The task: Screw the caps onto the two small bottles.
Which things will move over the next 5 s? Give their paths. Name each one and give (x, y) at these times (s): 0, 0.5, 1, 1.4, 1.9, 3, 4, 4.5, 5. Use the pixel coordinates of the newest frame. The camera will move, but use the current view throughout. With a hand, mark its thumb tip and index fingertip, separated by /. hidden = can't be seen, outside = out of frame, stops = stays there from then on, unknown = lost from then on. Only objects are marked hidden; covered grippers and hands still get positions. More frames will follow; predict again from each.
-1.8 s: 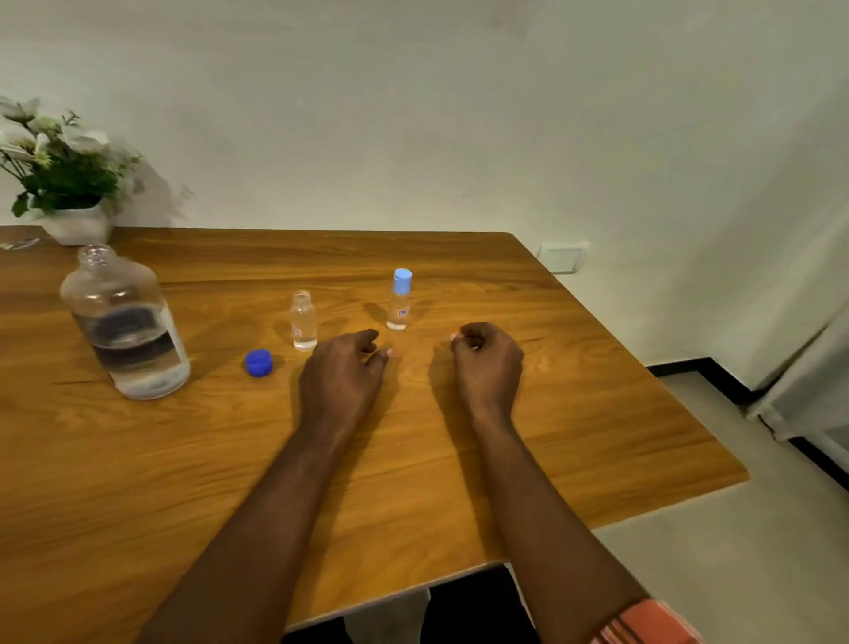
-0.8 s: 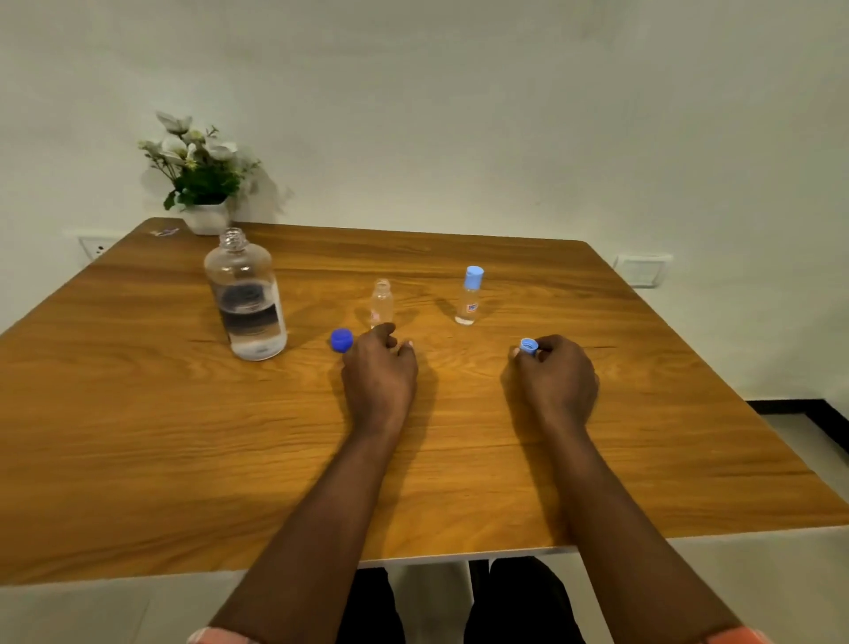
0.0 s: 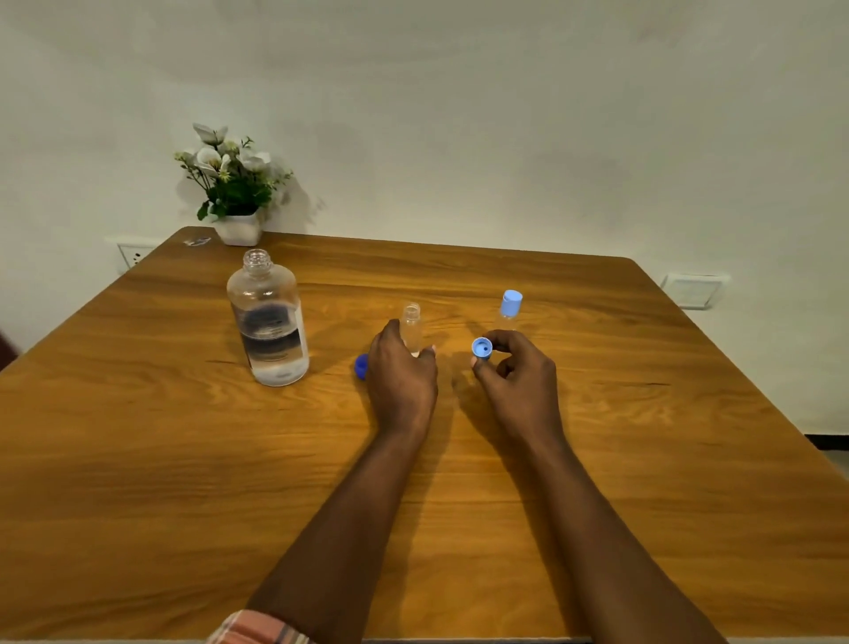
small clear bottle: (411, 329) (455, 337) (489, 357) (488, 360) (488, 362) (489, 363) (489, 362) (487, 357) (516, 356)
small light blue cap: (482, 348) (516, 330) (516, 331) (514, 336) (512, 341) (513, 341) (512, 338) (498, 331) (529, 333)
left hand: (432, 342)/(404, 323) (460, 351)/(459, 335) (490, 371)/(494, 343) (492, 373)/(494, 346) (493, 374)/(495, 343) (494, 374)/(495, 342) (495, 371)/(495, 337) (495, 368)/(490, 347) (502, 374)/(490, 335)
right hand: (474, 358)/(480, 336) (505, 336)/(524, 319) (519, 331)/(521, 306) (514, 326)/(520, 319) (519, 329)/(525, 335) (518, 341)/(521, 320) (511, 340)/(521, 311) (491, 350)/(517, 304) (508, 360)/(512, 345)

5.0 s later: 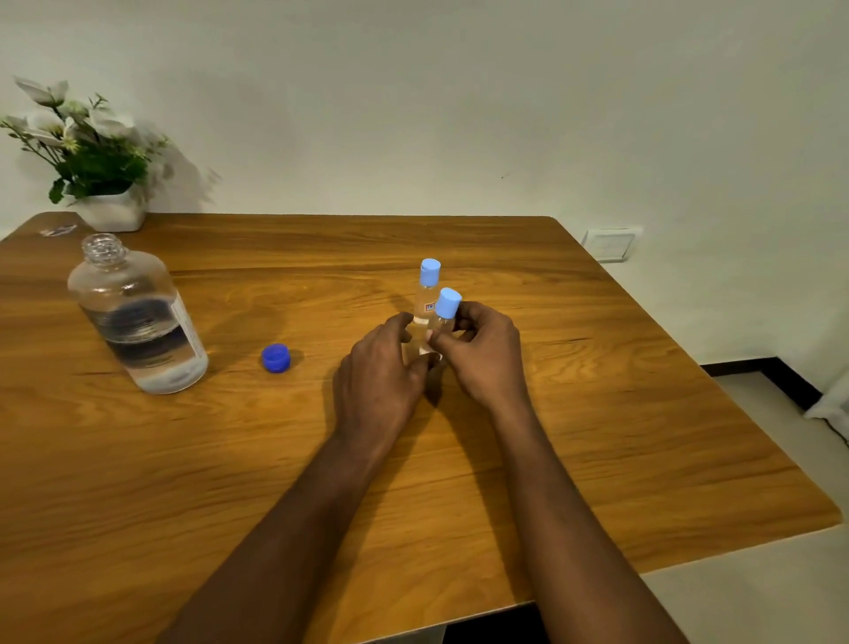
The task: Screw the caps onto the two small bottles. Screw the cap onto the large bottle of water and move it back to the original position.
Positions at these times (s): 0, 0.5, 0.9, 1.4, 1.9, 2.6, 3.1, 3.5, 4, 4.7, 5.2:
small clear bottle: (439, 328) (472, 302) (469, 303) stops
small light blue cap: (448, 303) (483, 278) (476, 277) stops
dark blue cap: (276, 357) (276, 357) (276, 357) (276, 357) (272, 358) (155, 235) (87, 237) (96, 246) (85, 241) (84, 238) (93, 243)
left hand: (425, 350)/(410, 309) (437, 327)/(427, 304) (434, 327)/(424, 306) (408, 363)/(410, 347) (134, 381)/(131, 362) (159, 343)/(68, 311) (178, 345)/(80, 304) (174, 345)/(83, 302) stops
right hand: (431, 333)/(434, 318) (467, 304)/(472, 292) (455, 313)/(479, 282) (425, 342)/(425, 334) (260, 370)/(290, 329) (170, 264)/(150, 213) (119, 227)/(61, 218) (70, 247)/(111, 227) (91, 228)/(69, 214) (16, 214)/(129, 221) (96, 246)/(102, 231)

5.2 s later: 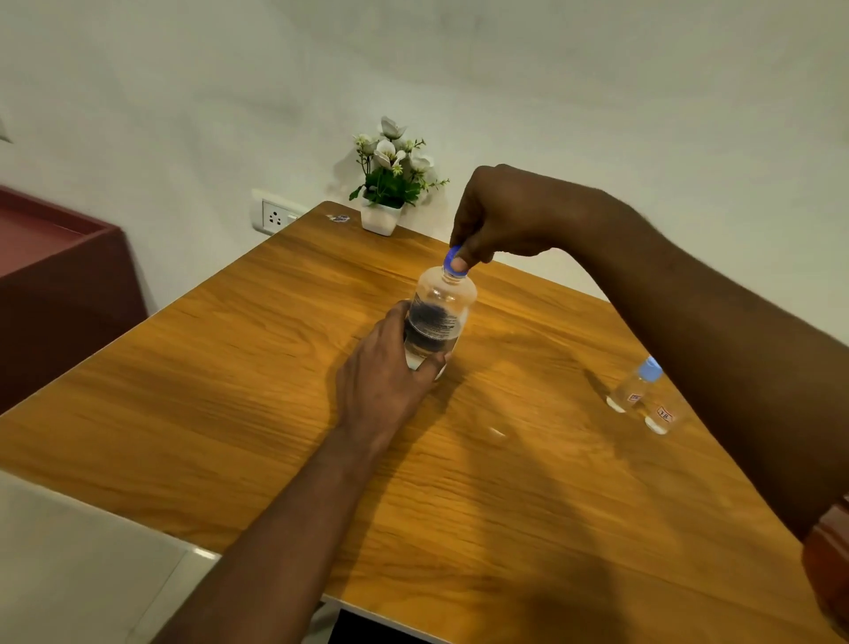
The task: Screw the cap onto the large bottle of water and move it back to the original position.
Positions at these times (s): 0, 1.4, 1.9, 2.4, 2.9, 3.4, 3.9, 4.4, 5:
dark blue cap: (454, 262) (461, 258) (460, 266) (459, 260) (459, 267) (459, 259) (460, 259) (482, 254) (470, 190)
large clear water bottle: (438, 317) (438, 316) (438, 316) (437, 318) (437, 317) (437, 318) (437, 318) (454, 311) (451, 238)
left hand: (447, 349)/(404, 295) (450, 349)/(403, 295) (450, 349)/(406, 296) (449, 349)/(405, 296) (450, 350)/(406, 295) (451, 352)/(401, 296) (406, 370)/(391, 317) (420, 346)/(400, 306) (425, 261)/(412, 240)
right hand: (452, 264)/(449, 252) (474, 266)/(445, 247) (421, 253)/(474, 263) (464, 260)/(440, 244) (433, 257)/(467, 257) (492, 188)/(478, 239) (402, 363)/(464, 307) (420, 344)/(463, 311) (424, 259)/(457, 242)

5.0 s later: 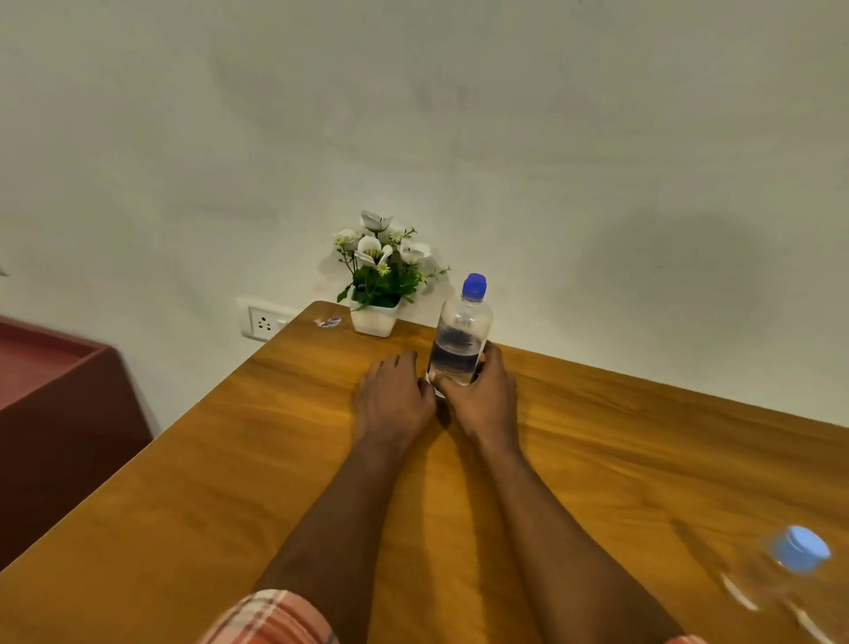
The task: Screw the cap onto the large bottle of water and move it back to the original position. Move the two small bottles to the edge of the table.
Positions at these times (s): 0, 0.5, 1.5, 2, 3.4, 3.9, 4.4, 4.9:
small clear bottle: (820, 613) (820, 613) (820, 613) (820, 613) outside outside outside outside
dark blue cap: (474, 287) (458, 258) stops
large clear water bottle: (459, 341) (447, 305) stops
left hand: (430, 374)/(412, 347) (425, 337)/(414, 328) (448, 374)/(436, 362) (525, 496)/(519, 479) outside outside outside/(842, 430) outside
right hand: (427, 372)/(468, 342) (423, 331)/(457, 308) (445, 374)/(485, 338) (518, 479)/(525, 447) outside outside outside outside

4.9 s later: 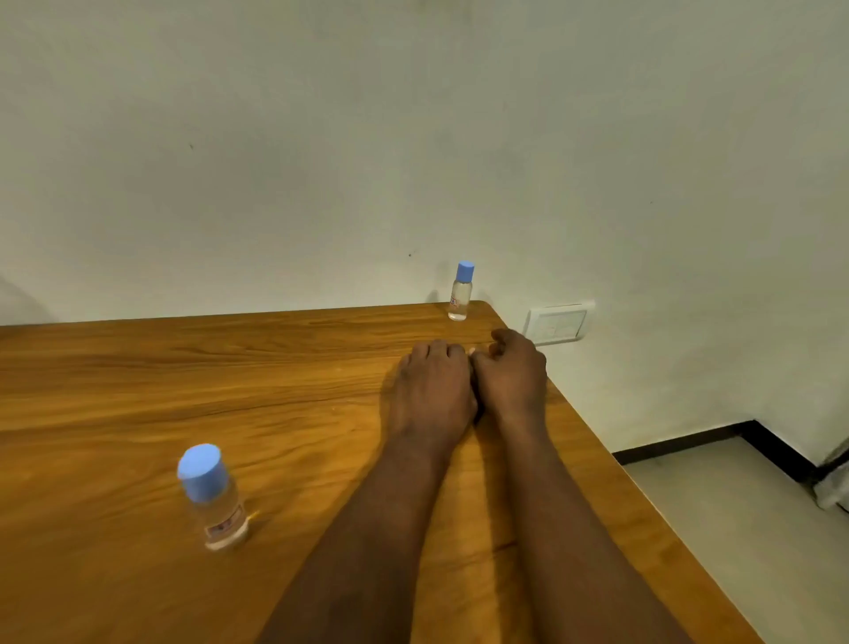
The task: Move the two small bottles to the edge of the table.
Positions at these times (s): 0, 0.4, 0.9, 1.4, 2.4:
small clear bottle with light blue cap: (214, 498) (214, 498) (219, 496) (292, 480) (430, 283)
left hand: (464, 361)/(461, 355) (414, 516)/(423, 474) outside/(141, 605) (211, 588)/(218, 552) (412, 312)/(401, 310)
right hand: (480, 348)/(493, 332) (432, 457)/(452, 423) (182, 573)/(253, 474) (264, 530)/(280, 502) (422, 303)/(434, 298)

